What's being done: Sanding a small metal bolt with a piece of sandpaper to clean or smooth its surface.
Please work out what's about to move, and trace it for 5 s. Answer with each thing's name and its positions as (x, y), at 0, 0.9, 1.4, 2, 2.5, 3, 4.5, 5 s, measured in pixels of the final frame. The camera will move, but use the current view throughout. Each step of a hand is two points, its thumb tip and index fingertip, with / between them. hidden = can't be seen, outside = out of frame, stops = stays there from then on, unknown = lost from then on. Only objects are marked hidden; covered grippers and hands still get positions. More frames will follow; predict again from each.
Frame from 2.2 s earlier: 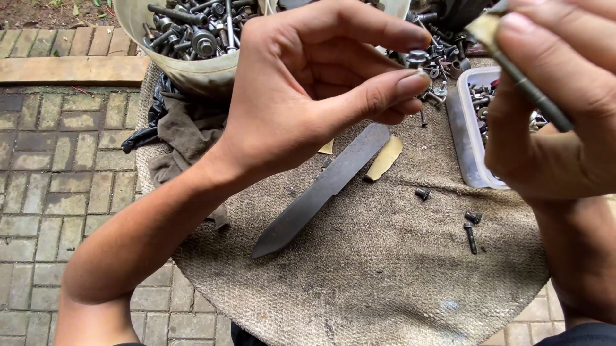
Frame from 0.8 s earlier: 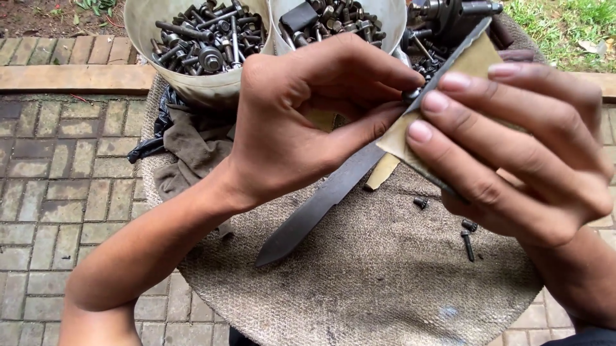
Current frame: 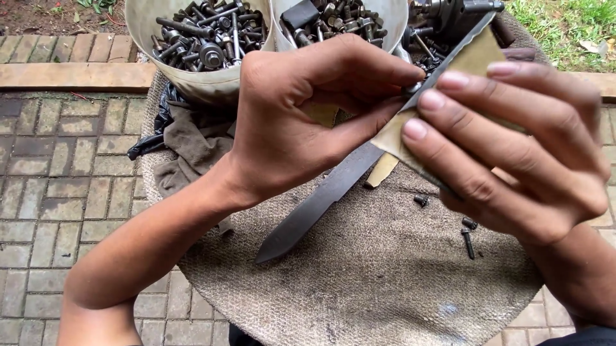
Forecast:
small silver bolt: (411, 88) (408, 93) (412, 90) (411, 97) (415, 99) hidden (413, 103) (411, 99)
folded tan and grey sandpaper: (450, 98) (460, 89) (460, 93) (437, 125) (438, 130) (437, 126) (445, 115) (445, 113)
left hand: (410, 102)/(412, 74) (414, 111)/(414, 78) (415, 108)/(411, 77) (415, 110)/(410, 87) (418, 112)/(412, 87) (418, 116)/(412, 91) (419, 116)/(416, 91) (418, 114)/(411, 87)
right hand: (435, 171)/(409, 127) (439, 176)/(414, 118) (434, 175)/(412, 124) (408, 160)/(394, 147) (404, 168)/(394, 154) (409, 165)/(394, 148) (428, 162)/(401, 141) (426, 162)/(400, 143)

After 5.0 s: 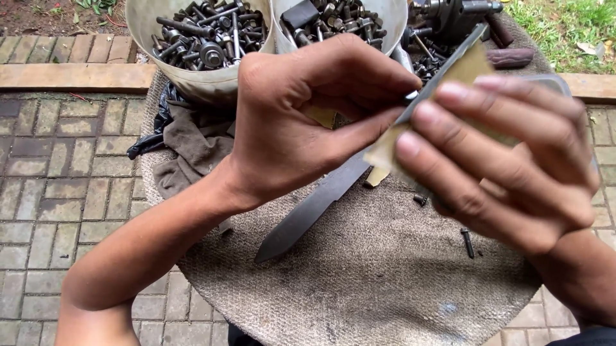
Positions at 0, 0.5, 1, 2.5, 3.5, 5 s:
folded tan and grey sandpaper: (445, 111) (444, 110) (445, 109) (445, 103) (455, 90) (444, 102)
left hand: (417, 111)/(411, 84) (418, 110)/(411, 86) (420, 108)/(406, 87) (416, 106)/(403, 88) (407, 91)/(401, 86) (415, 95)/(397, 92)
right hand: (426, 159)/(399, 140) (425, 158)/(400, 141) (412, 151)/(397, 145) (405, 148)/(393, 141) (424, 163)/(409, 126) (405, 155)/(391, 143)

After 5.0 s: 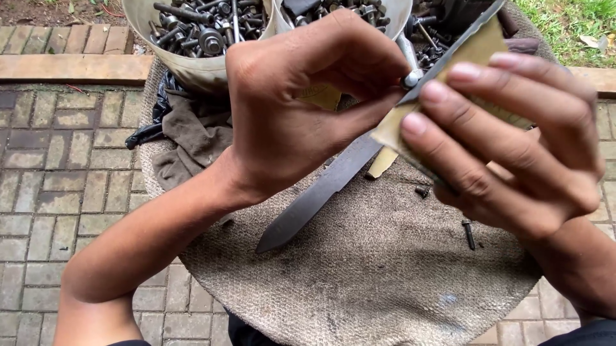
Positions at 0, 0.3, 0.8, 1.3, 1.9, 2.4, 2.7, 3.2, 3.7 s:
folded tan and grey sandpaper: (450, 88) (451, 84) (450, 88) (449, 86) (432, 116) (428, 116) (432, 108) (437, 105) (438, 108)
right hand: (409, 143)/(395, 131) (414, 168)/(401, 125) (404, 139)/(399, 131) (406, 137)/(398, 127) (394, 147)/(390, 139) (391, 148)/(384, 141) (401, 138)/(385, 138) (408, 148)/(389, 137) (412, 163)/(392, 139)

